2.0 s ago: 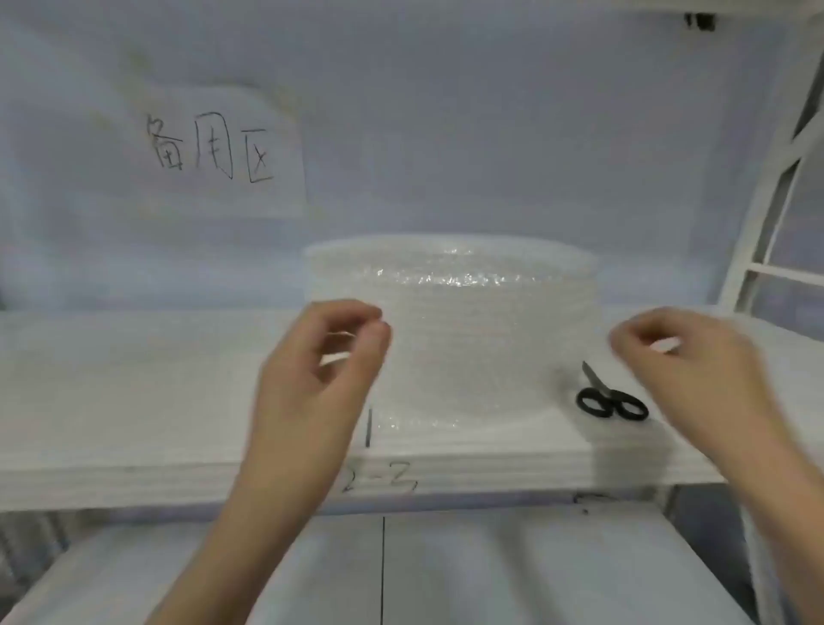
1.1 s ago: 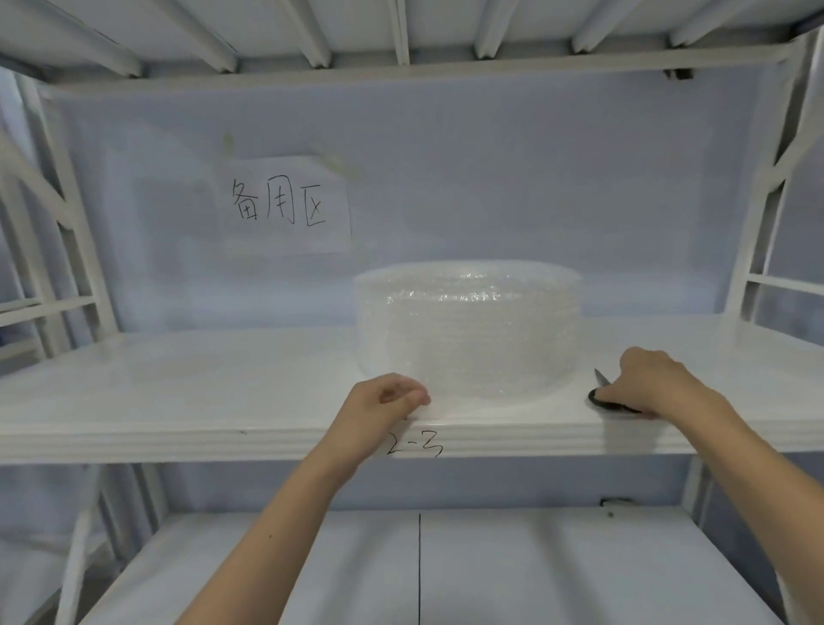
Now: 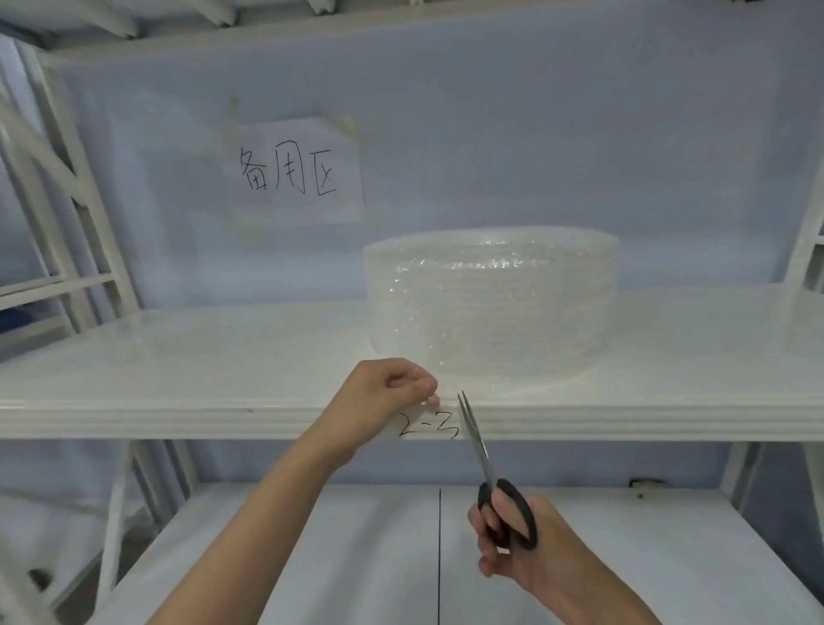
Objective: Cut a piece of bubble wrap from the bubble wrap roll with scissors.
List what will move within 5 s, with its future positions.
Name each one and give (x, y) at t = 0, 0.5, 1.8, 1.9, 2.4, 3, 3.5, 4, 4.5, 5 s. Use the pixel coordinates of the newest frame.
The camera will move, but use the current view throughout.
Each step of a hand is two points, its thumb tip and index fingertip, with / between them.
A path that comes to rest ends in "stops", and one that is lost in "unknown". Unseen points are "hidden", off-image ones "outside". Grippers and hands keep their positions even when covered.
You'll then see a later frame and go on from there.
black-handled scissors: (492, 483) (460, 444) (456, 424) (455, 418) (453, 408) (455, 406) (449, 389) (450, 378) (450, 375) (446, 361)
left hand: (435, 382)/(434, 390) (433, 382)/(436, 391) (431, 368)/(434, 379) (433, 370)/(434, 380) (435, 378)/(434, 386) (430, 345)/(435, 359) (430, 350)/(435, 358) (431, 350)/(436, 362) (429, 328)/(433, 338) (431, 335)/(434, 345)
right hand: (477, 508)/(493, 533) (450, 452)/(459, 491) (440, 442)/(449, 469) (435, 429)/(449, 464) (433, 408)/(444, 452) (429, 409)/(445, 452) (435, 395)/(444, 437) (429, 388)/(449, 428) (432, 381)/(454, 420) (430, 366)/(453, 413)

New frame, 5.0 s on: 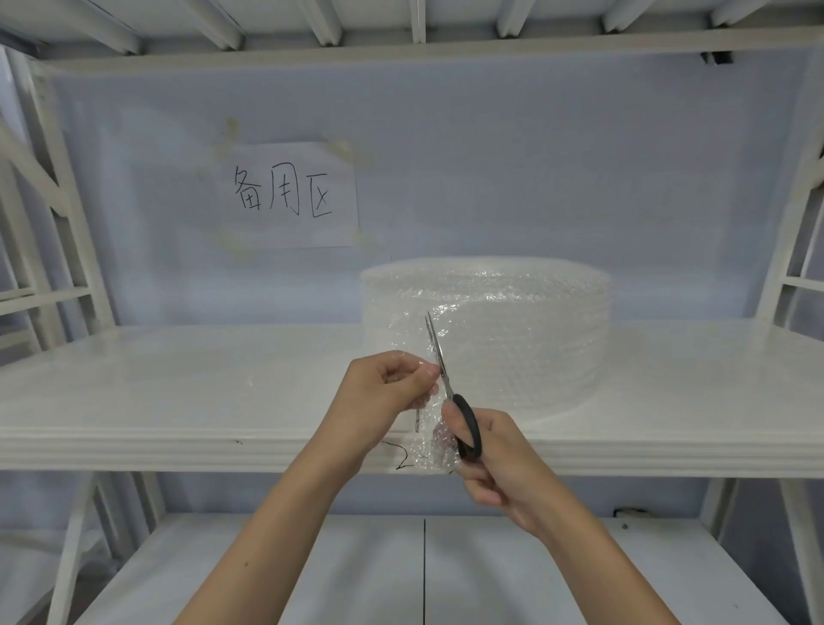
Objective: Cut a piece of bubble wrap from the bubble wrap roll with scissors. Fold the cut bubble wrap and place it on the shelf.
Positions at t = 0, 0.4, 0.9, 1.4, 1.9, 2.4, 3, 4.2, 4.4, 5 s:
black-handled scissors: (452, 396) (449, 388) (445, 369) (532, 306) (629, 382) (620, 396) stops
small bubble wrap piece: (430, 410) (427, 409) (419, 408) (384, 416) (397, 417) (360, 407) (300, 392) (287, 390) (264, 382) (247, 396)
left hand: (434, 367)/(437, 377) (433, 369)/(434, 379) (433, 382)/(436, 394) (391, 393)/(397, 404) (406, 387)/(411, 398) (378, 373)/(384, 381) (302, 370)/(303, 361) (269, 382)/(289, 381) (256, 388)/(261, 377) (284, 370)/(293, 365)
right hand: (437, 402)/(460, 451) (431, 392)/(448, 436) (431, 370)/(447, 416) (499, 335)/(486, 339) (634, 370)/(663, 413) (438, 372)/(452, 400) (317, 378)/(324, 373) (305, 367)/(308, 360) (282, 362)/(289, 360) (329, 352)/(322, 365)

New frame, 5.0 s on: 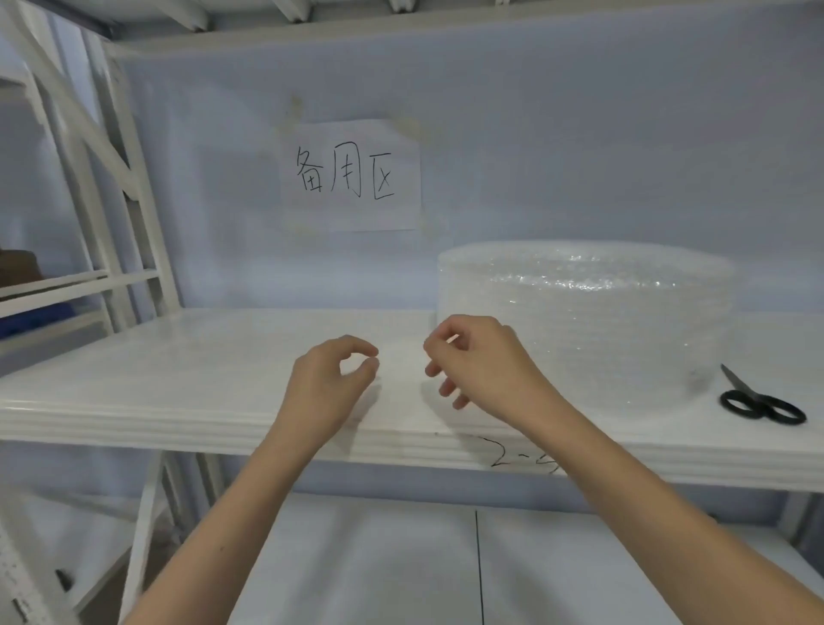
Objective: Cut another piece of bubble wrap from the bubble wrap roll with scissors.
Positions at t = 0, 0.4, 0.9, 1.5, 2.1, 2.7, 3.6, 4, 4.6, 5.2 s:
black-handled scissors: (756, 399) (756, 399) (764, 399) outside (673, 543) (636, 488) (617, 474) (607, 458) (618, 462) (606, 446)
left hand: (373, 358)/(380, 353) (562, 376)/(552, 373) (587, 396)/(582, 396) (586, 417)/(591, 426) (580, 415)/(586, 425) (565, 424)/(571, 431) (575, 434)/(580, 440) (571, 384)/(572, 394) (572, 388)/(581, 406) (567, 392)/(570, 404)
right hand: (431, 342)/(422, 355) (771, 333)/(792, 380) (754, 402)/(813, 408) outside (692, 558)/(682, 608) (655, 497)/(634, 542) (608, 486)/(628, 534) (592, 476)/(611, 516) (605, 484)/(617, 518) (593, 465)/(606, 498)

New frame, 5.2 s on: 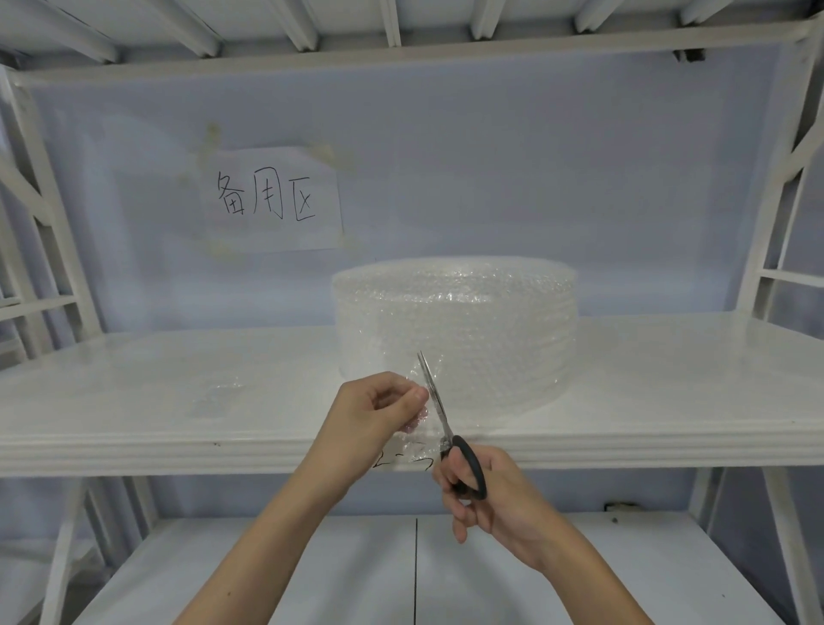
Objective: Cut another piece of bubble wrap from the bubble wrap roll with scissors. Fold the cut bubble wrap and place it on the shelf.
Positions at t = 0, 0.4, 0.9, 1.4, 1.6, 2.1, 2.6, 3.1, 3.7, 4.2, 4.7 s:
black-handled scissors: (452, 438) (451, 427) (445, 415) (444, 398) (445, 392) (438, 374) (433, 366) (447, 331) (604, 369) (600, 374) (577, 383)
small bubble wrap piece: hidden hidden hidden (409, 398) (410, 396) (412, 399) (409, 401) (373, 394) (392, 389) (379, 390) (378, 397)
left hand: (422, 393)/(425, 403) (427, 399)/(430, 410) (411, 340)/(420, 368) (417, 360)/(425, 376) (418, 365)/(425, 381) (417, 375)/(427, 388) (418, 384)/(425, 404) (384, 375)/(394, 392) (398, 375)/(415, 392) (381, 376)/(397, 389) (383, 379)/(398, 393)
right hand: (437, 456)/(446, 485) (434, 437)/(446, 471) (429, 441)/(446, 468) (427, 414)/(443, 446) (428, 398)/(438, 442) (423, 384)/(440, 425) (416, 368)/(437, 417) (430, 350)/(401, 365) (599, 376)/(625, 400) (609, 393)/(625, 404) (575, 381)/(604, 396)

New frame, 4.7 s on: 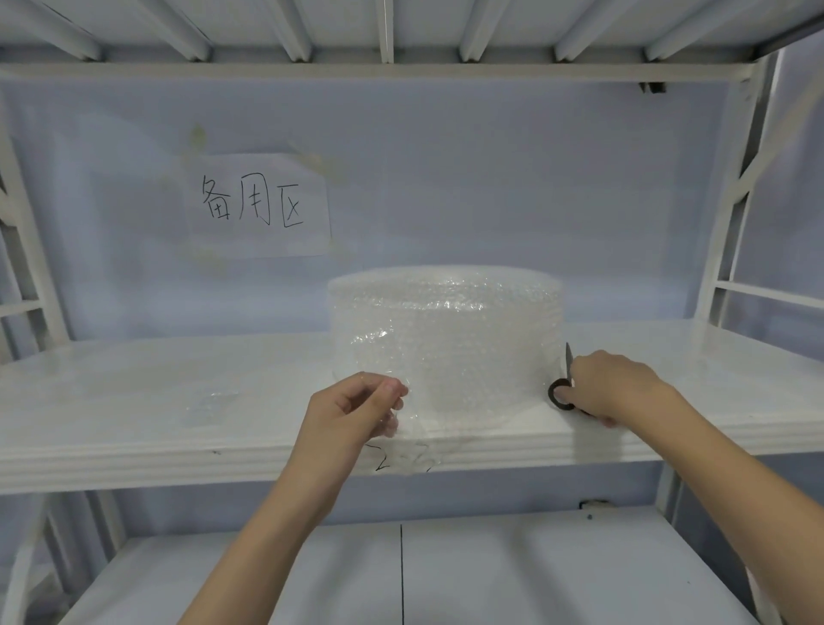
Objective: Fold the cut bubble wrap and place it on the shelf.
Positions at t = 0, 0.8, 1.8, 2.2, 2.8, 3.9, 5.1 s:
small bubble wrap piece: (390, 399) (346, 403) (332, 395) (335, 395) (333, 404) (296, 404) (262, 400)
left hand: (394, 382)/(410, 395) (347, 369)/(349, 350) (325, 418)/(338, 393) (322, 411)/(337, 391) (314, 401)/(329, 371) (285, 414)/(288, 387) (354, 397)/(358, 386)
right hand: (564, 383)/(590, 396) (363, 398)/(363, 407) (341, 381)/(333, 381) (343, 380)/(335, 379) (333, 390)/(327, 393) (304, 383)/(303, 385) (516, 372)/(541, 412)

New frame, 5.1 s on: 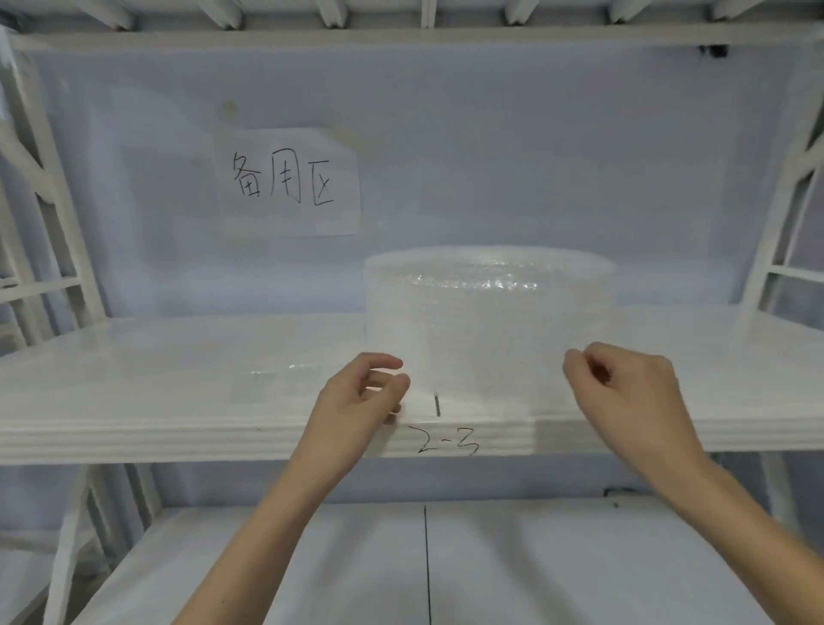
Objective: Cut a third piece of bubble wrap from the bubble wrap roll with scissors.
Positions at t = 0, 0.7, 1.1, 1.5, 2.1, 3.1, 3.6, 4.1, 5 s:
black-handled scissors: hidden (633, 391) (691, 439) (623, 495) (581, 482) (567, 449) (556, 451) (551, 428) (533, 417)
left hand: (401, 378)/(404, 367) (505, 390)/(496, 388) (517, 398)/(529, 392) (505, 404)/(521, 401) (510, 410)/(514, 414) (513, 414)/(517, 424) (532, 370)/(521, 389) (514, 390)/(518, 401) (511, 349)/(506, 372)
right hand: (575, 355)/(603, 398) (625, 393)/(653, 388) (728, 474)/(689, 479) (624, 557)/(607, 546) (594, 487)/(578, 530) (575, 459)/(571, 493) (545, 481)/(565, 494) (545, 441)/(554, 474) (519, 439)/(534, 462)

